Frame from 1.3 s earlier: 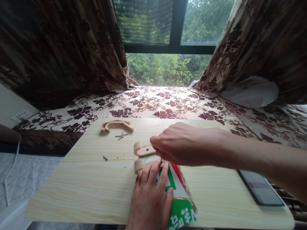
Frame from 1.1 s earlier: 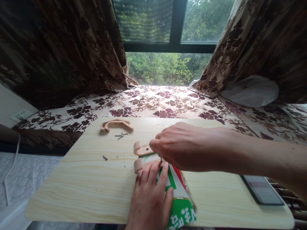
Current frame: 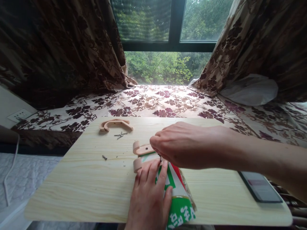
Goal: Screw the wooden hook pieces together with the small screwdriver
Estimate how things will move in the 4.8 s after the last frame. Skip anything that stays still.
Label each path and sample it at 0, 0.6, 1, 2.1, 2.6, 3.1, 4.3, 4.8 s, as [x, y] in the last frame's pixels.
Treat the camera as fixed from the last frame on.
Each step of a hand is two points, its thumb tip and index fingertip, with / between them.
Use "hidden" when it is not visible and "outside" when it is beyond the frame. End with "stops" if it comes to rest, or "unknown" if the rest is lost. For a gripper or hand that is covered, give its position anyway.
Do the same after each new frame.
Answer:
right hand: [167, 150]/[170, 157] [167, 152]/[169, 158] [166, 151]/[167, 157] [167, 149]/[169, 155] [164, 149]/[167, 155] [160, 149]/[166, 153] [165, 147]/[171, 154] [162, 149]/[168, 154]

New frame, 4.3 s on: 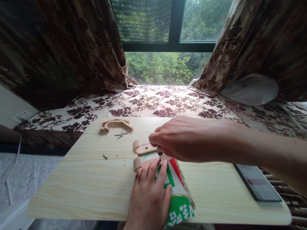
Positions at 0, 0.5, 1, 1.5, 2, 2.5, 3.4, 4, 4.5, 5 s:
small black screwdriver: [159, 151] [159, 150] [159, 148] [158, 147] [161, 145] [163, 145] [159, 147] [161, 145] [160, 145] [161, 147]
right hand: [164, 146]/[169, 153] [161, 148]/[167, 153] [159, 149]/[163, 151] [155, 149]/[160, 151] [157, 145]/[162, 147] [156, 146]/[161, 147] [155, 150]/[158, 152] [155, 147]/[161, 149] [155, 146]/[159, 148] [158, 149]/[157, 150]

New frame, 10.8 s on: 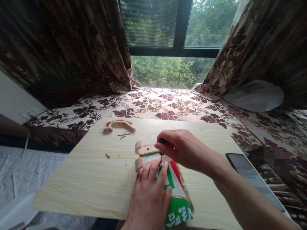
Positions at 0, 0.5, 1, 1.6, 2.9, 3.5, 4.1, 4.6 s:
left hand: [166, 185]/[168, 164] [166, 190]/[165, 170] [173, 187]/[165, 169] [174, 188]/[166, 169] [173, 189]/[165, 170] [172, 189]/[165, 170] [165, 187]/[166, 169] [169, 189]/[165, 169]
right hand: [158, 147]/[161, 150] [159, 149]/[159, 153] [159, 150]/[156, 149] [160, 149]/[155, 148] [157, 147]/[159, 148] [159, 144]/[161, 147] [158, 148]/[157, 149] [159, 150]/[158, 151]

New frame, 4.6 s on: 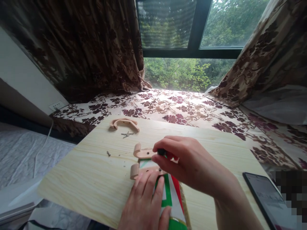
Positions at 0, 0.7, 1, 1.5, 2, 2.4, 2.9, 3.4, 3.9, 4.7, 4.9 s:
left hand: [166, 203]/[163, 179] [168, 203]/[165, 179] [166, 204]/[164, 181] [169, 204]/[164, 180] [168, 206]/[163, 181] stops
right hand: [155, 158]/[155, 158] [157, 157]/[153, 159] [156, 154]/[158, 157] [154, 152]/[160, 157] [158, 149]/[161, 154] [157, 161]/[153, 161] [157, 162]/[152, 162] [158, 159]/[154, 160] [156, 157]/[153, 157] [155, 153]/[158, 157] [156, 157]/[154, 157]

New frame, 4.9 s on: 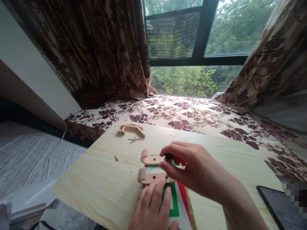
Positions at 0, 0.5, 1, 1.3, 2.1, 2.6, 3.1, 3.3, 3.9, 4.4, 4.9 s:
small black screwdriver: [168, 162] [170, 161] [169, 163] [168, 164] [164, 166] [164, 168] [163, 167] [163, 167] [165, 171] [165, 169] [165, 168]
right hand: [164, 163]/[162, 162] [165, 161]/[167, 163] [164, 164]/[162, 166] [165, 167]/[167, 168] [163, 165]/[168, 166] [167, 165]/[173, 169] [165, 167]/[170, 168] [166, 168]/[169, 170] [168, 170]/[168, 173] [171, 168]/[173, 173] [168, 168]/[170, 171]

